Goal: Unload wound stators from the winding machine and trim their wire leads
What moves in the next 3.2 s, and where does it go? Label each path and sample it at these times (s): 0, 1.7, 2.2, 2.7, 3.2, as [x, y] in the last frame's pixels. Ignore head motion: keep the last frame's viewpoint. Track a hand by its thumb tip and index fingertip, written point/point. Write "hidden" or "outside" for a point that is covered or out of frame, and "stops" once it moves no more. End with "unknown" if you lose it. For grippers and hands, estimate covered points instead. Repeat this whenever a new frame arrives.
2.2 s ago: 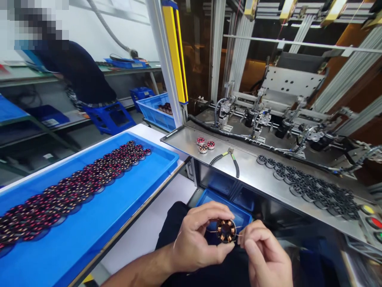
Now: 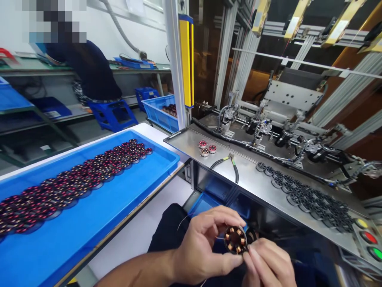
copper-wound stator: [235, 240] [243, 231] [241, 232] [241, 238] [248, 246]
left hand: [242, 267]/[241, 228] [239, 253]/[235, 230] [240, 250]/[237, 224] [237, 275]/[231, 246] [243, 247]/[250, 241]
right hand: [250, 253]/[246, 250] [258, 239]/[253, 252] [248, 227]/[242, 237] [256, 234]/[250, 244] [267, 268]/[265, 256]

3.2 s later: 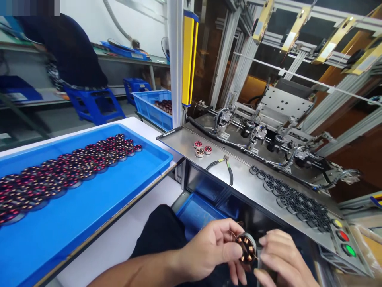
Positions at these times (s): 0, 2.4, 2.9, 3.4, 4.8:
copper-wound stator: [246, 248] hidden [210, 224] [215, 219] [224, 234]

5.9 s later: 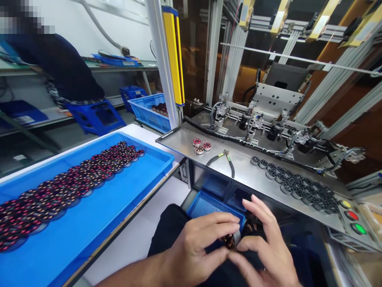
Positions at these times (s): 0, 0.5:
copper-wound stator: [230, 238] [211, 223]
left hand: [232, 248]/[244, 230] [215, 243]/[218, 214]
right hand: [239, 255]/[241, 253] [237, 188]/[236, 187]

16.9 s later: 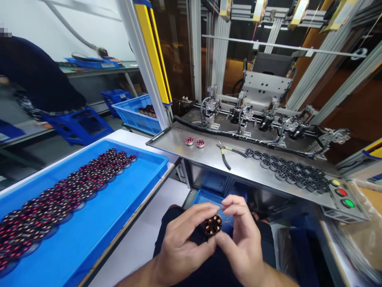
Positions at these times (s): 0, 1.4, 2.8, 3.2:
copper-wound stator: [213, 225] [214, 229] [225, 229] [225, 220]
left hand: [214, 232]/[219, 214] [215, 243]/[225, 218] [234, 248]/[227, 217] [233, 265]/[222, 199]
right hand: [222, 228]/[226, 220] [231, 229]/[227, 233] [242, 240]/[240, 238] [244, 225]/[236, 230]

